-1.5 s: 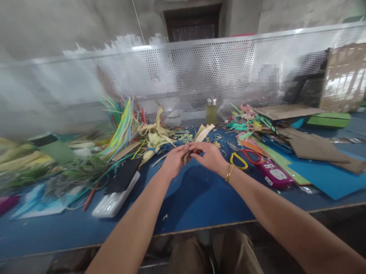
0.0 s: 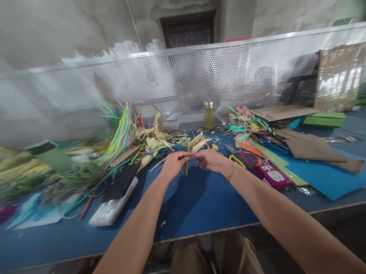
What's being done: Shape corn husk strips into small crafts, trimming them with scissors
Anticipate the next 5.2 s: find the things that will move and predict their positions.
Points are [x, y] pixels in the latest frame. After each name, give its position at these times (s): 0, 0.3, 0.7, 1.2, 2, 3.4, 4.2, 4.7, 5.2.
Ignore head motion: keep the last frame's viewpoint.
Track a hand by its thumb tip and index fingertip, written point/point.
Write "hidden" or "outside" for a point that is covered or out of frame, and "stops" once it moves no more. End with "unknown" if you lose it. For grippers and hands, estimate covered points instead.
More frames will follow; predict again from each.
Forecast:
pale corn husk bundle: [194, 146] [194, 151] [190, 155] [179, 155] [186, 157] [189, 151] [191, 159] [183, 155] [182, 143]
red and yellow scissors: [243, 158] [243, 158] [243, 158] [234, 159] [208, 208] [224, 183] hidden [172, 194] [178, 155]
left hand: [191, 159]/[194, 155] [193, 164]/[194, 162] [191, 165]/[190, 164] [189, 161]/[186, 162] [191, 163]/[190, 163] [199, 163]/[196, 164] [199, 175]/[196, 174] [182, 169]/[182, 166] [192, 156]/[190, 158]
right hand: [195, 159]/[195, 158] [196, 157]/[197, 159] [220, 152]/[226, 150] [240, 156]/[238, 151] [217, 181]/[212, 174] [223, 173]/[223, 162] [207, 176]/[213, 166] [196, 172]/[199, 158] [191, 161]/[192, 149]

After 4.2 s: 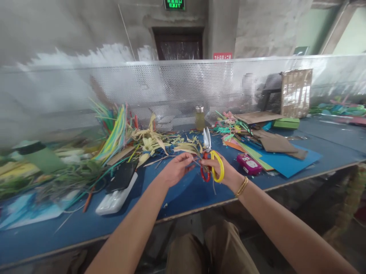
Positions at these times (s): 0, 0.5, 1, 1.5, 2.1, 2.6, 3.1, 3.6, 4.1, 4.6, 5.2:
pale corn husk bundle: [188, 150] [181, 148] [179, 140] [174, 144] [174, 141] [161, 140] [160, 141] [176, 135] [179, 132] [177, 134] [180, 136]
red and yellow scissors: [210, 158] [197, 152] [189, 146] [190, 146] [191, 147] [196, 144] [192, 153] stops
left hand: [195, 161]/[192, 161] [180, 159]/[179, 158] [187, 151]/[185, 153] [184, 150]/[184, 153] [181, 150]/[181, 149] [171, 147]/[172, 146] [172, 152]/[173, 150] [174, 150]/[175, 150] [174, 149]/[173, 150] [167, 146]/[168, 145] [170, 147]/[172, 146]
right hand: [201, 161]/[205, 155] [192, 160]/[193, 150] [186, 155]/[187, 145] [185, 153]/[189, 146] [185, 152]/[190, 148] [189, 145]/[190, 149] [185, 159]/[185, 161] [189, 161]/[189, 154] [188, 147]/[187, 158] [188, 148]/[186, 161] [186, 150]/[186, 162]

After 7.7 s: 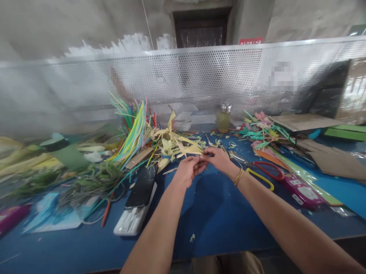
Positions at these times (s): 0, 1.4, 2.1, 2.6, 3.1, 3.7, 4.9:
pale corn husk bundle: [192, 151] [214, 145] [215, 150] [222, 160] [224, 159] [218, 158] [215, 152]
left hand: [200, 158]/[199, 159] [214, 168]/[211, 172] [217, 167]/[213, 176] [226, 173]/[224, 177] [228, 173]/[226, 179] [217, 167]/[216, 172] [212, 163]/[212, 166]
right hand: [202, 156]/[204, 155] [208, 158]/[210, 160] [213, 153]/[212, 154] [220, 145]/[221, 151] [222, 141]/[223, 151] [220, 148]/[221, 146] [228, 145]/[226, 143]

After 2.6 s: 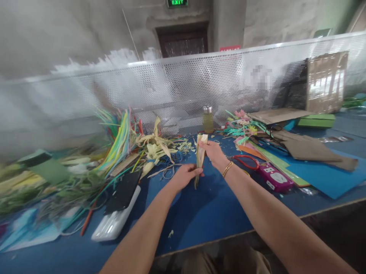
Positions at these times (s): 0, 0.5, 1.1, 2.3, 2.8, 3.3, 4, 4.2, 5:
pale corn husk bundle: [200, 156] [202, 155] [196, 155] [192, 149] [194, 152] [198, 157] [204, 158] stops
left hand: [203, 167]/[203, 172] [205, 167]/[204, 173] [195, 163]/[196, 169] [190, 160]/[192, 163] [191, 161]/[193, 165] [195, 164]/[200, 168] [197, 169]/[199, 175] [197, 168]/[198, 174] [199, 168]/[196, 175]
right hand: [197, 143]/[199, 148] [199, 139]/[201, 148] [197, 145]/[199, 143] [202, 141]/[201, 139] [199, 146]/[200, 146] [203, 145]/[207, 146] [207, 145]/[210, 147] [207, 144]/[210, 146] [211, 144]/[213, 146]

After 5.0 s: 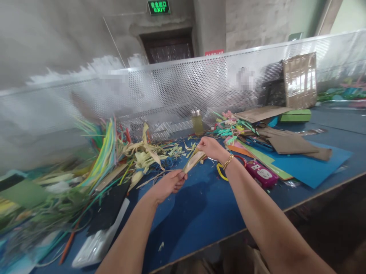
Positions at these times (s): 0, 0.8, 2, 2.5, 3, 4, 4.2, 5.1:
pale corn husk bundle: [193, 161] [183, 154] [175, 152] [186, 151] [184, 153] [178, 156] [179, 155] [181, 156]
left hand: [187, 174]/[185, 181] [182, 168]/[186, 170] [170, 164]/[173, 167] [179, 168]/[180, 161] [185, 166]/[187, 170] [176, 162]/[183, 165] [178, 162]/[183, 166] [181, 165]/[185, 169]
right hand: [199, 148]/[201, 150] [194, 147]/[193, 144] [195, 141]/[196, 146] [182, 150]/[184, 150] [179, 154]/[182, 153] [184, 152]/[185, 149] [183, 152]/[185, 151] [186, 145]/[189, 149]

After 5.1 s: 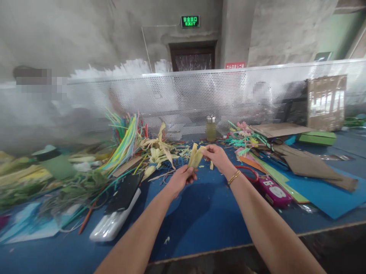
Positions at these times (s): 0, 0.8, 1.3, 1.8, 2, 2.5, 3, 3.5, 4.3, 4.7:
pale corn husk bundle: [195, 158] [197, 159] [196, 157] [197, 159] [195, 157] [185, 158] [187, 159] [189, 159] [192, 163] [198, 157]
left hand: [194, 167]/[197, 171] [195, 168]/[197, 174] [194, 168]/[196, 173] [196, 168]/[197, 175] [196, 169]/[198, 171] [190, 163]/[191, 166] [192, 165]/[193, 166] [193, 167]/[194, 167] [189, 163]/[195, 169] [193, 171]/[198, 173]
right hand: [202, 148]/[203, 152] [201, 152]/[203, 153] [200, 151]/[201, 148] [196, 153]/[194, 155] [195, 153]/[192, 155] [193, 157]/[192, 152] [193, 158]/[196, 159] [195, 157]/[195, 156] [202, 154]/[201, 152] [206, 150]/[204, 147]

